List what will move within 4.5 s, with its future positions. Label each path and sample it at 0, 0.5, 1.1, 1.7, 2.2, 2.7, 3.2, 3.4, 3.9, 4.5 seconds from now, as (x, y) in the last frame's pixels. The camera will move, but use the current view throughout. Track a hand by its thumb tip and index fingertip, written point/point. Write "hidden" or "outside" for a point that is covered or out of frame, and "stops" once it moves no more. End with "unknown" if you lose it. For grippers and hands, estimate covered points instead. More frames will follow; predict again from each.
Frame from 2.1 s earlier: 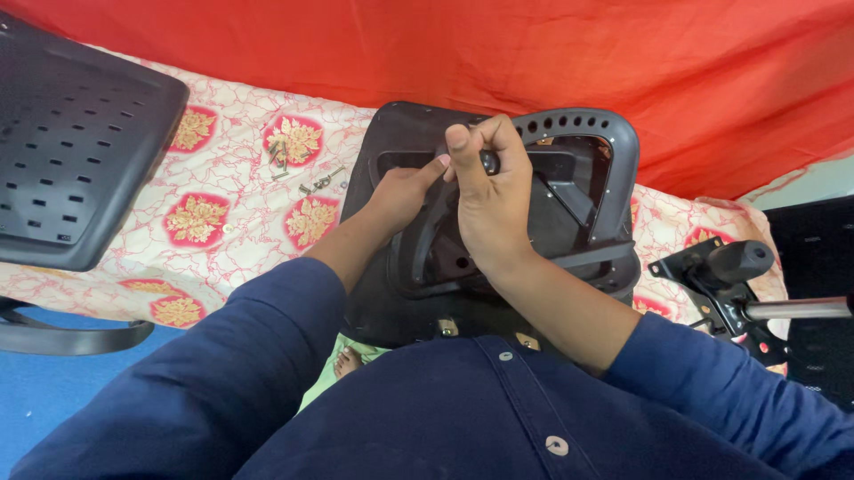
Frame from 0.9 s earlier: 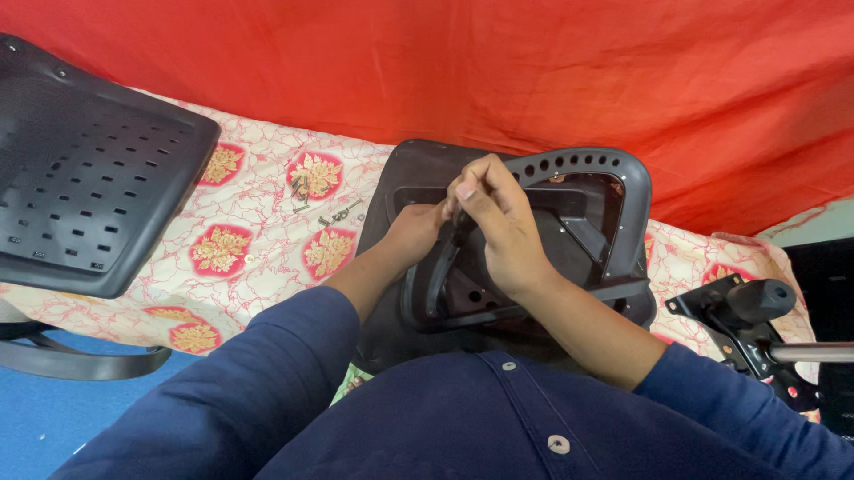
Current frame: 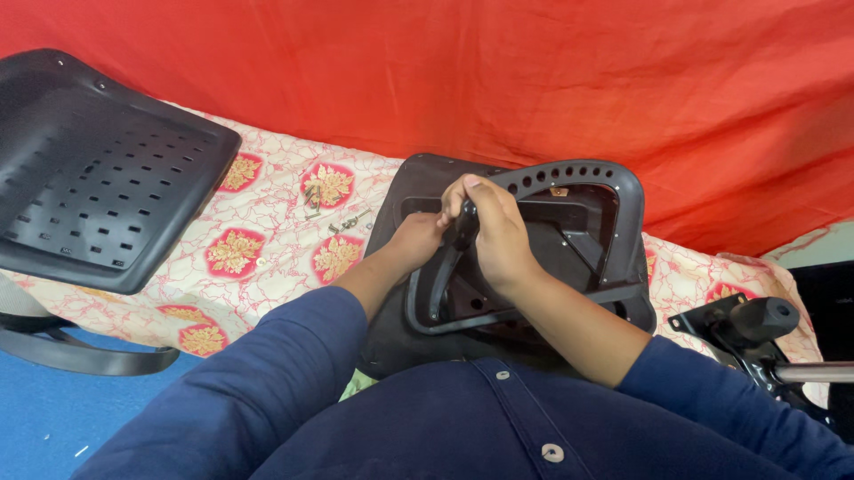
black-handled screwdriver: (464, 227) (471, 218) (466, 216) (475, 215) (476, 213) (472, 215) (458, 214) (462, 212) (474, 221) (517, 238)
black plastic loop armrest with holes: (551, 173) (562, 170) (558, 174) (562, 170) (565, 171) (563, 173) (553, 168) (555, 166) (559, 164) (571, 164)
left hand: (452, 215)/(453, 235) (457, 202)/(462, 224) (454, 214)/(460, 233) (458, 208)/(460, 228) (462, 203)/(462, 220) (455, 205)/(467, 222) (464, 214)/(468, 233) (464, 218)/(467, 227) (478, 232)/(467, 228) (497, 244)/(492, 232)
right hand: (471, 180)/(458, 215) (481, 174)/(473, 190) (485, 170)/(466, 190) (487, 168)/(464, 205) (483, 166)/(479, 179) (480, 171)/(468, 187) (468, 167)/(445, 190) (472, 163)/(450, 191) (491, 170)/(464, 198) (540, 195)/(512, 227)

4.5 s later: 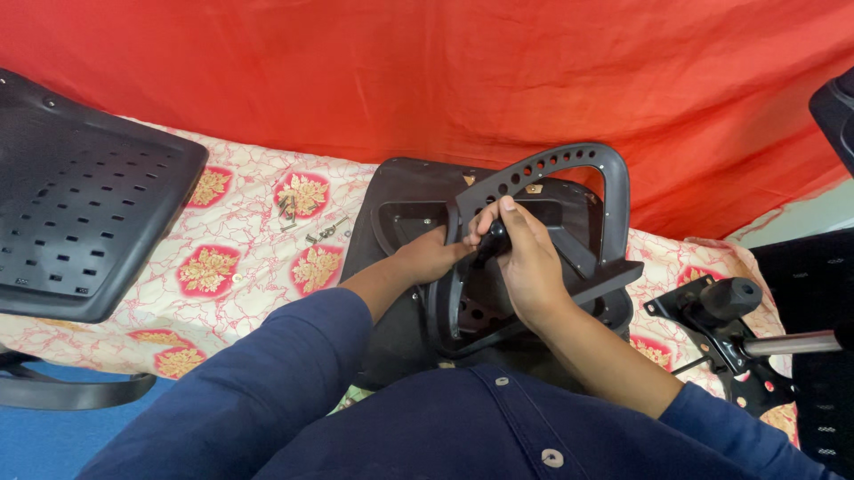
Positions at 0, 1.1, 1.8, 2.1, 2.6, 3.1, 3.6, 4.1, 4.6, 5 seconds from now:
black-handled screwdriver: (492, 241) (465, 248) (477, 240) (475, 248) (459, 257) (452, 257) (463, 261) (481, 241) (491, 240) (501, 239)
left hand: (475, 246)/(469, 235) (459, 246)/(461, 227) (469, 238)/(468, 230) (467, 247)/(462, 238) (449, 259)/(470, 234) (461, 252)/(469, 241) (459, 251)/(482, 233) (463, 252)/(468, 246) (471, 251)/(463, 241) (473, 250)/(470, 240)
right hand: (511, 198)/(487, 231) (473, 214)/(454, 245) (491, 209)/(469, 232) (476, 219)/(468, 238) (463, 225)/(446, 259) (448, 230)/(450, 229) (460, 231)/(465, 236) (494, 207)/(469, 223) (505, 201)/(490, 219) (525, 198)/(515, 212)

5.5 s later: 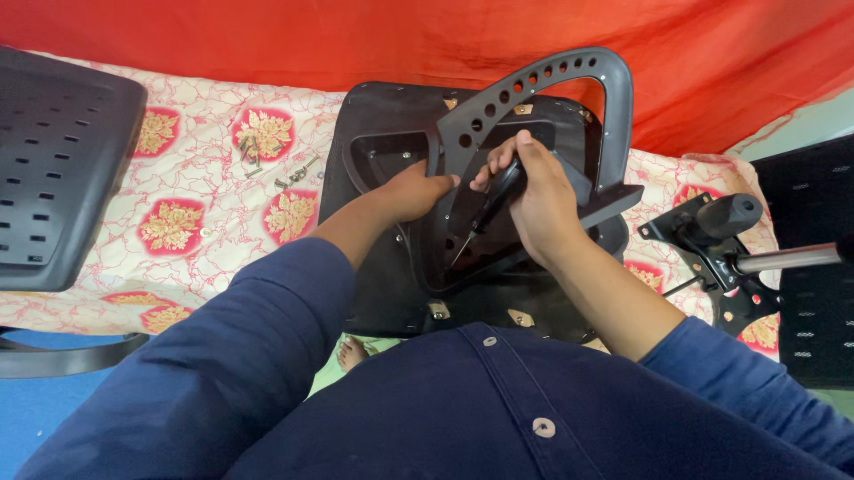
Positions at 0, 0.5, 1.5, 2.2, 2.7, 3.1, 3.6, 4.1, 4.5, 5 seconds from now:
black-handled screwdriver: (494, 200) (498, 163) (470, 165) (464, 167) (470, 161) (445, 186) (441, 181) (445, 178) stops
right hand: (527, 132)/(507, 165) (529, 110)/(518, 129) (476, 118)/(467, 140) (464, 128)/(471, 125) (479, 116)/(468, 134) (444, 144)/(437, 168) (433, 141)/(439, 151) (433, 140)/(444, 144) (442, 140)/(424, 177) (452, 137)/(444, 156)

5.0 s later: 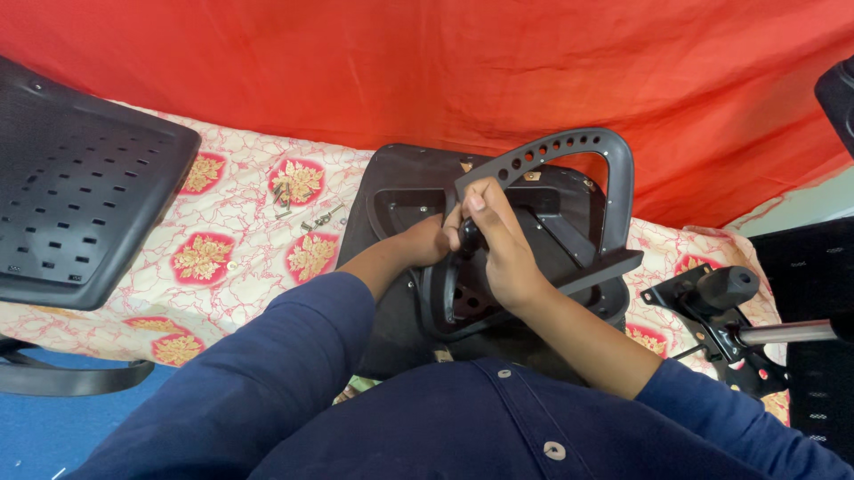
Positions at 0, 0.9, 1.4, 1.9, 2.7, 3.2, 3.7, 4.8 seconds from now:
black-handled screwdriver: (468, 237) (488, 257) (535, 239) (519, 235) (525, 230) (582, 225) (592, 233) (570, 238)
black plastic loop armrest with holes: (539, 152) (542, 155) (537, 162) (540, 162) (545, 161) (546, 161) (548, 161) (562, 168)
left hand: (465, 234)/(475, 226) (466, 239)/(465, 234) (463, 242)/(457, 234) (468, 242)/(466, 233) (471, 243)/(467, 234) (473, 241)/(464, 229) (473, 242)/(467, 232) (470, 207)/(472, 213)
right hand: (475, 199)/(466, 214) (502, 214)/(480, 252) (560, 211)/(539, 229) (543, 206)/(523, 226) (549, 201)/(528, 222) (628, 204)/(611, 207) (631, 207)/(621, 207) (609, 216)/(590, 218)

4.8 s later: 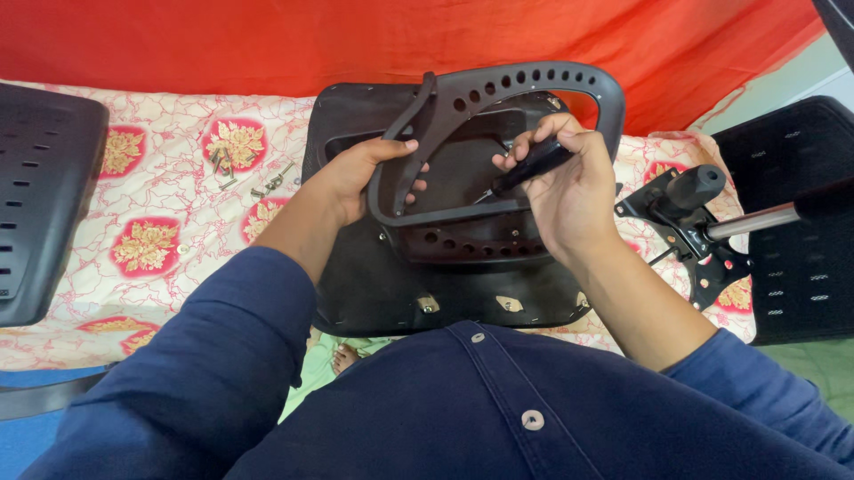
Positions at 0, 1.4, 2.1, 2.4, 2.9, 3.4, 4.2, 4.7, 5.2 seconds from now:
black-handled screwdriver: (526, 167) (444, 186) (408, 182) (402, 204) (376, 218) (385, 218) (385, 223) (377, 229) (377, 235)
black plastic loop armrest with holes: (514, 80) (497, 69) (506, 69) (510, 68) stops
left hand: (413, 143)/(418, 150) (403, 143)/(405, 165) (411, 151)/(412, 159) (414, 176)/(411, 167) (412, 153)/(409, 167) (405, 177)/(404, 165) (408, 181)/(403, 172) (409, 154)/(413, 178) (419, 162)/(415, 179)
right hand: (568, 133)/(547, 139) (467, 161)/(453, 167) (404, 174)/(407, 171) (391, 179)/(380, 185) (380, 196)/(373, 223) (371, 193)/(369, 208) (377, 193)/(389, 200) (375, 201)/(371, 242) (369, 210)/(366, 232)

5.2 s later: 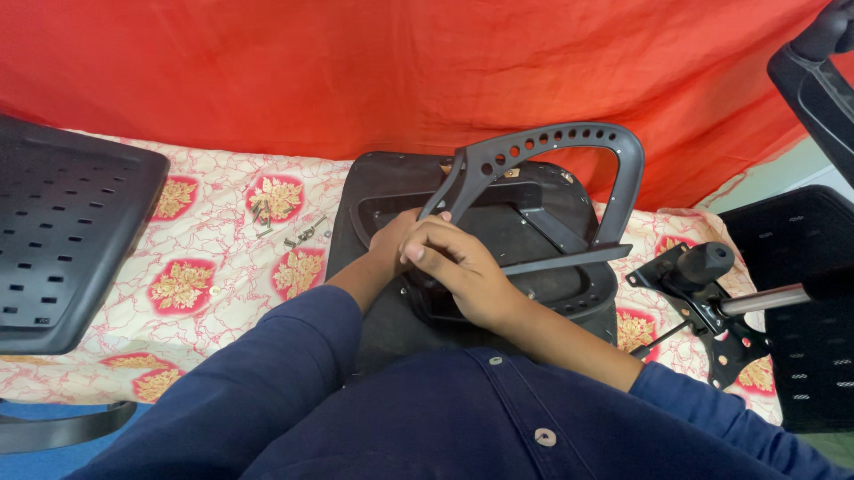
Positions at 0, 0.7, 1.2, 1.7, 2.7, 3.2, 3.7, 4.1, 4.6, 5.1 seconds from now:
black-handled screwdriver: (418, 271) (429, 262) (425, 254) (418, 258) (401, 249) (417, 238) (428, 233) (419, 240) (422, 242) (426, 232)
black plastic loop armrest with holes: (528, 144) (531, 143) (527, 145) (529, 143) (536, 165) stops
left hand: (447, 218)/(441, 233) (438, 231)/(437, 224) (412, 245)/(426, 231) (425, 244)/(428, 239) (420, 240)/(424, 243) (429, 227)/(439, 213) (430, 233)/(436, 227) (429, 234)/(436, 240) (426, 229)/(437, 220) (429, 228)/(433, 241)
right hand: (414, 249)/(407, 268) (428, 228)/(423, 239) (420, 221)/(410, 247) (412, 220)/(416, 233) (400, 213)/(391, 237) (406, 200)/(412, 204) (430, 195)/(418, 221) (413, 199)/(406, 229) (417, 203)/(422, 212) (428, 195)/(400, 203)

